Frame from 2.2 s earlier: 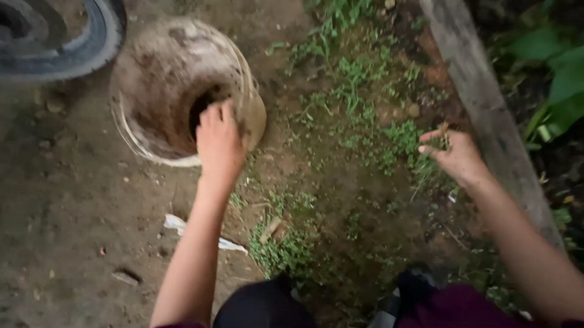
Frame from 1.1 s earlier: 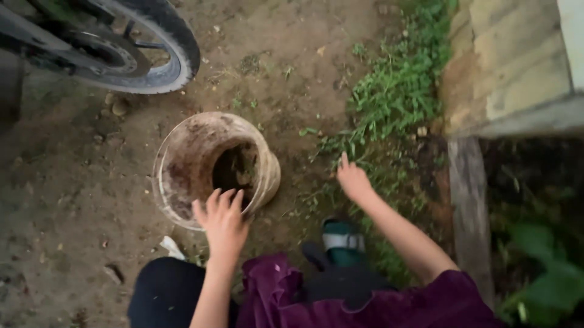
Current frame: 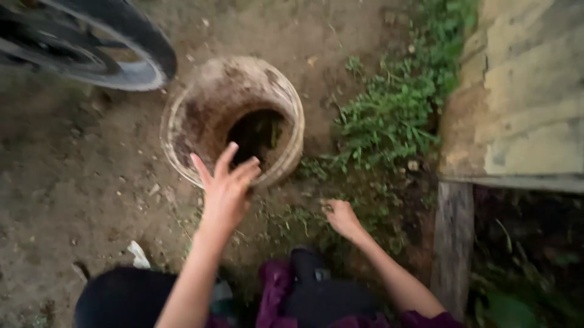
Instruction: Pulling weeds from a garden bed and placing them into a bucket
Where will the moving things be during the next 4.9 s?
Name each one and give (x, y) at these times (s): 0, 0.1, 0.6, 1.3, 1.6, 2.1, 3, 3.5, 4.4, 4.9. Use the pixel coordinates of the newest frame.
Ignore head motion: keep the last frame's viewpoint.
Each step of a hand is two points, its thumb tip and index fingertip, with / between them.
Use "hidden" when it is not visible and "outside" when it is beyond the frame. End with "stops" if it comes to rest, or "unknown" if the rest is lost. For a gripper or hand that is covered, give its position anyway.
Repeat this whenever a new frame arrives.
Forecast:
bunch of green weeds: (327, 210) (323, 214) (378, 197) (395, 184) (414, 176) (343, 151) hidden hidden (355, 149) (350, 157)
left hand: (244, 204)/(256, 173) (237, 197)/(250, 169) (267, 196)/(246, 147) (280, 157)/(263, 125) (265, 158)/(254, 132) (269, 163)/(259, 138) (265, 162)/(259, 139) stops
right hand: (324, 209)/(321, 207) (323, 218)/(319, 213) (374, 186)/(372, 192) (383, 176)/(393, 185) (406, 168)/(415, 172) (338, 159)/(337, 145) (367, 157)/(371, 149) (343, 141)/(368, 146) (359, 151)/(359, 156) (343, 150)/(349, 157)

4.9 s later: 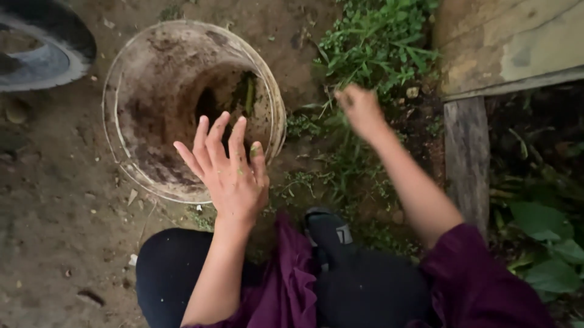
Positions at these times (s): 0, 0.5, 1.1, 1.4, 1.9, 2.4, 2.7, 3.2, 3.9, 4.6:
bunch of green weeds: (344, 106) (330, 112) (313, 119) (363, 76) (345, 75) (337, 121) (448, 121) (401, 79) (401, 52) (403, 58)
right hand: (335, 100)/(343, 106) (355, 69)/(358, 42) (337, 125)/(315, 127) (375, 81)/(374, 58) (354, 74)/(349, 82) (342, 141)/(332, 133) (436, 101)/(441, 103) (409, 80)/(406, 87) (403, 61)/(399, 40) (376, 46)/(383, 24)

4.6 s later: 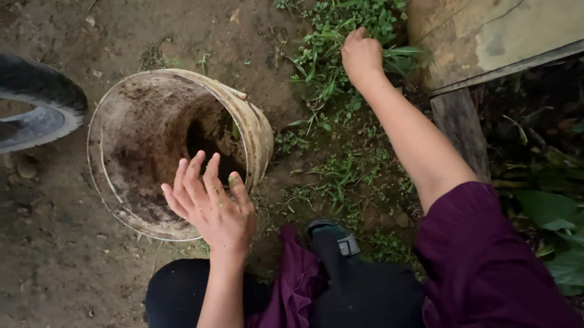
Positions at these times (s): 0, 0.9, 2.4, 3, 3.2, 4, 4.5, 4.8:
bunch of green weeds: (383, 56) (380, 59) (367, 31) (378, 39) (388, 35) (397, 56) (377, 59) (409, 76)
right hand: (354, 50)/(357, 27) (365, 53)/(368, 48) (369, 32)/(365, 9) (394, 31)/(376, 9) (391, 5)/outside (403, 36)/(401, 32) (369, 47)/(367, 46) (416, 60)/(415, 65)

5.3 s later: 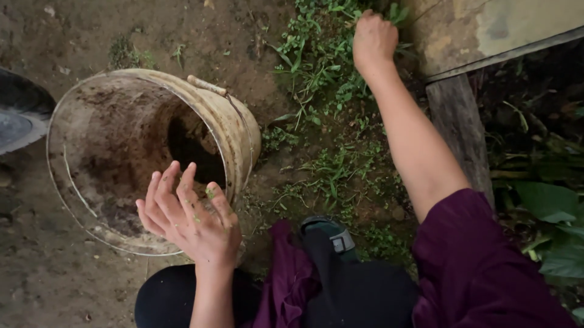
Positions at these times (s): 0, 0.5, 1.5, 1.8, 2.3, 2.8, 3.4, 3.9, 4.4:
bunch of green weeds: (367, 44) (376, 54) (360, 58) (343, 69) (365, 83) (372, 92) (393, 102) (378, 114) (344, 114)
right hand: (372, 31)/(371, 15) (378, 50)/(388, 40) (353, 35)/(362, 35) (341, 57)/(345, 55) (342, 72)/(372, 82) (357, 70)/(370, 84) (393, 86)/(392, 77) (370, 88)/(370, 89) (341, 108)/(340, 104)

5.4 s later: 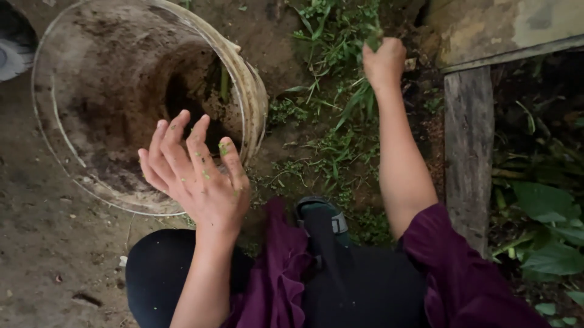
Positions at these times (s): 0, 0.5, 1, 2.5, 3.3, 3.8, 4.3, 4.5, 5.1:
bunch of green weeds: (368, 66) (339, 50) (364, 43) (306, 93) (381, 127) (366, 129) (317, 100) (347, 60) (321, 3)
left hand: (220, 136)/(209, 118) (223, 136)/(210, 117) (226, 138)/(212, 119) (220, 134)/(214, 122) (221, 130)/(214, 122) (224, 132)/(217, 124) stops
right hand: (363, 42)/(376, 59) (316, 50)/(356, 38) (366, 34)/(361, 33) (319, 114)/(310, 103) (376, 134)/(376, 105) (374, 140)/(373, 131) (344, 110)/(326, 101) (357, 71)/(354, 55) (344, 8)/outside

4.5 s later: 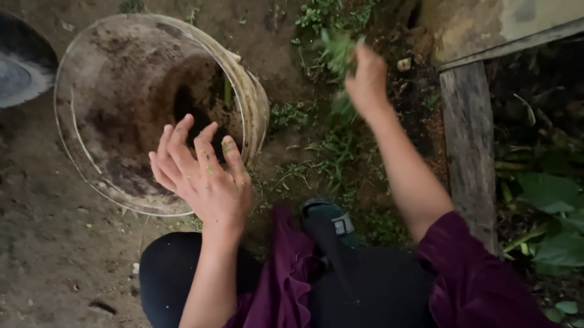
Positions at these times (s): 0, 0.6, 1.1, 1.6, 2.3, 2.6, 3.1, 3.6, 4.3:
bunch of green weeds: (341, 66) (315, 14) (364, 48) (322, 69) (335, 77) (334, 86) (339, 89) (308, 75) outside
left hand: (223, 137)/(217, 128) (228, 139)/(221, 129) (224, 138)/(218, 128) (222, 139)/(216, 129) (226, 138)/(216, 130) (225, 137)/(216, 132) (225, 135)/(217, 131) (225, 134)/(220, 131) (242, 147)/(221, 124)
right hand: (352, 75)/(347, 60) (337, 18)/(331, 2) (369, 46)/(364, 23) (304, 76)/(339, 74) (322, 84)/(339, 86) (323, 85)/(340, 78) (331, 83)/(349, 82) (316, 91)/(318, 80) outside

